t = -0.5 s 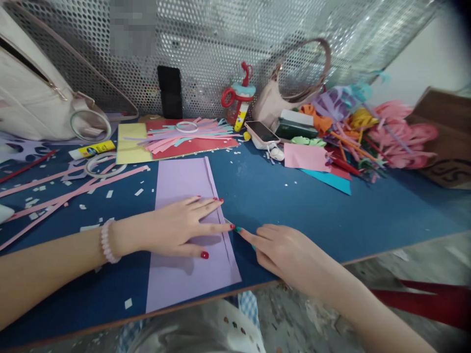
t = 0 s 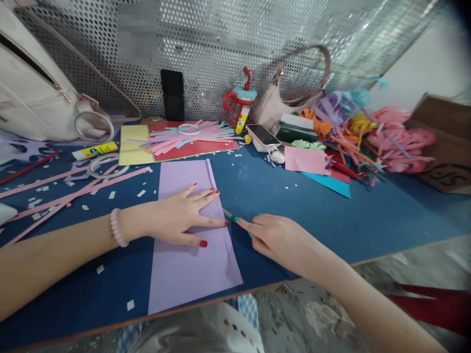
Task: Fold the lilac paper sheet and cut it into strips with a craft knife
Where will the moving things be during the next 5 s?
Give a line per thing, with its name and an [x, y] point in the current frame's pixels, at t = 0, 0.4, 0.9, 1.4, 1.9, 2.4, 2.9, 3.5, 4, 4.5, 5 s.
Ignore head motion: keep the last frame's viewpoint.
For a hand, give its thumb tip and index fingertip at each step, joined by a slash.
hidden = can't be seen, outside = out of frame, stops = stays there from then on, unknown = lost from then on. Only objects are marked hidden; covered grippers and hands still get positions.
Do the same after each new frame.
green craft knife: [234, 219] [231, 207] [231, 204] [226, 192] [225, 187] [222, 177] [225, 165] [253, 164] stops
narrow lilac paper strip: hidden hidden hidden hidden [229, 236] [229, 236] [235, 228] [239, 187] [165, 130] [171, 132] [170, 131]
thin white tape roll: [188, 128] [188, 128] [188, 128] [188, 128] [188, 128] [188, 128] [188, 128] [188, 128] [184, 127] [196, 126] [198, 124]
left hand: [205, 246]/[227, 225] [206, 240]/[228, 219] [202, 216]/[222, 201] [202, 216]/[221, 202] [202, 188]/[216, 174] [197, 190]/[212, 178] [199, 188]/[213, 177] [190, 158]/[195, 155] [147, 129]/[145, 128] [152, 135]/[150, 134] [152, 134]/[151, 133]
right hand: [254, 234]/[237, 222] [249, 219]/[233, 210] [247, 216]/[232, 207] [240, 200]/[227, 193] [239, 195]/[225, 188] [234, 183]/[221, 178] [230, 170]/[221, 165] [235, 154]/[226, 148] [185, 133]/[186, 126] [199, 130]/[201, 124] [201, 127]/[203, 120]

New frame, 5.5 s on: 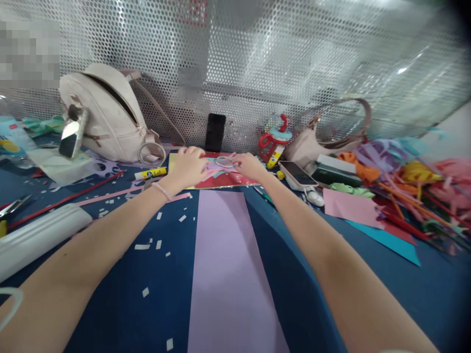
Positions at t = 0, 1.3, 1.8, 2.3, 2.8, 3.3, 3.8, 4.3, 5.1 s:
lilac paper sheet: [230, 267] [207, 259] [246, 234] [248, 230] stops
left hand: [208, 171]/[210, 169] [229, 208]/[234, 193] [219, 262]/[216, 268] [207, 258]/[212, 265] [205, 322]/[211, 287] [203, 320]/[212, 286] [199, 322]/[212, 285] [183, 304]/[198, 288] [173, 316]/[204, 289]
right hand: [232, 169]/[232, 164] [254, 234]/[248, 234] [291, 246]/[286, 253] [230, 263]/[231, 269] [224, 259]/[231, 262] [224, 263]/[233, 264] [225, 262]/[234, 264] [219, 265]/[222, 269] [219, 265]/[224, 268]

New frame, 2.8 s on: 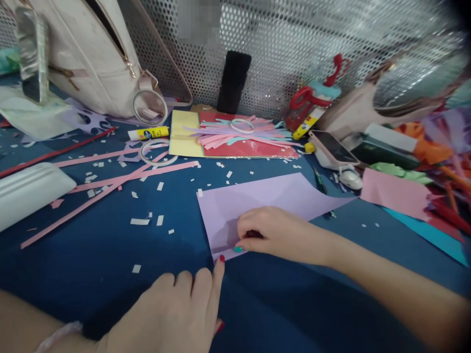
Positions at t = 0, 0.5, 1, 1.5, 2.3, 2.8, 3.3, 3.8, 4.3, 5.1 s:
left hand: [213, 311]/[221, 272] [211, 308]/[222, 271] [206, 308]/[221, 269] [187, 290]/[205, 270] [176, 303]/[212, 273] [181, 299]/[217, 272] [194, 275]/[211, 272] [181, 289]/[197, 292] unknown
right hand: [238, 244]/[247, 249] [237, 248]/[249, 250] [239, 247]/[250, 251] [232, 251]/[236, 257] [233, 251]/[239, 256] [232, 252]/[239, 255] [224, 258]/[237, 253] [235, 257]/[248, 246] [250, 250]/[249, 254] [261, 247]/[269, 244]

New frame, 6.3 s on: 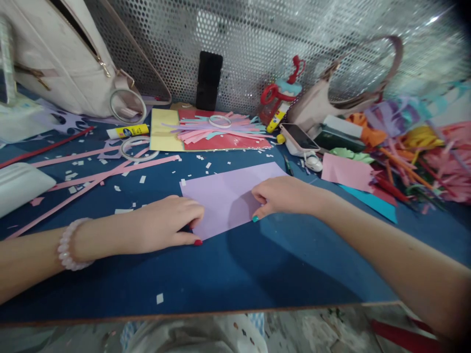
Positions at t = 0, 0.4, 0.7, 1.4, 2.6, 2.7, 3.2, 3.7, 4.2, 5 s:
lilac paper sheet: [237, 197] [234, 199] [217, 202] [214, 205] [217, 212] [217, 212] [220, 207] stops
left hand: [200, 237]/[187, 230] [196, 225]/[197, 229] [186, 233]/[184, 236] [186, 233]/[175, 228] [166, 266]/[180, 273] [168, 268]/[182, 273] [197, 237]/[222, 242] [198, 240]/[225, 242] [199, 242]/[226, 241] [198, 242]/[223, 244]
right hand: [253, 214]/[267, 205] [251, 219]/[258, 217] [220, 231]/[227, 227] [248, 225]/[261, 217] [264, 245]/[252, 243] [260, 243]/[251, 243] [252, 228]/[249, 232] [251, 227]/[250, 232] [249, 226]/[245, 234] [233, 232]/[240, 231]

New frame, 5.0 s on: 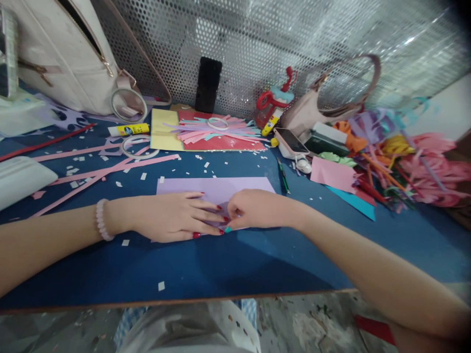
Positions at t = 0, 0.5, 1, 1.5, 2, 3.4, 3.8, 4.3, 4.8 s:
left hand: [198, 235]/[221, 237] [197, 236]/[214, 236] [199, 234]/[212, 235] [198, 236]/[219, 240] stops
right hand: [230, 226]/[236, 225] [214, 231]/[233, 223] [231, 227]/[241, 226] [236, 224]/[240, 231] [243, 223]/[243, 232] [238, 233]/[251, 217] [244, 229]/[251, 229] [256, 230]/[268, 223] [280, 228]/[296, 222]

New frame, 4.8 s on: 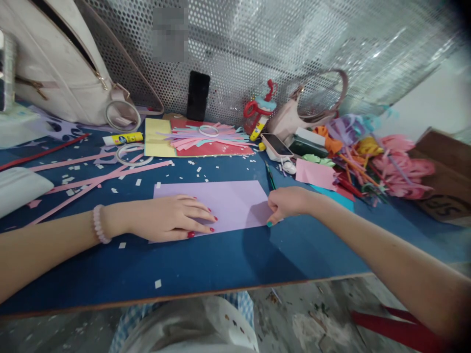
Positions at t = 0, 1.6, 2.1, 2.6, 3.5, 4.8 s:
lilac paper sheet: [212, 207] [236, 209] [229, 204] [216, 181] [218, 197] [216, 195]
green craft knife: [270, 178] [270, 178] [270, 178] [270, 178] [291, 203] [279, 259]
right hand: [268, 225]/[282, 219] [239, 145]/[230, 148] [238, 176]/[227, 162] [268, 248]/[254, 210] [296, 211]/[292, 206] [310, 284]/[282, 261]

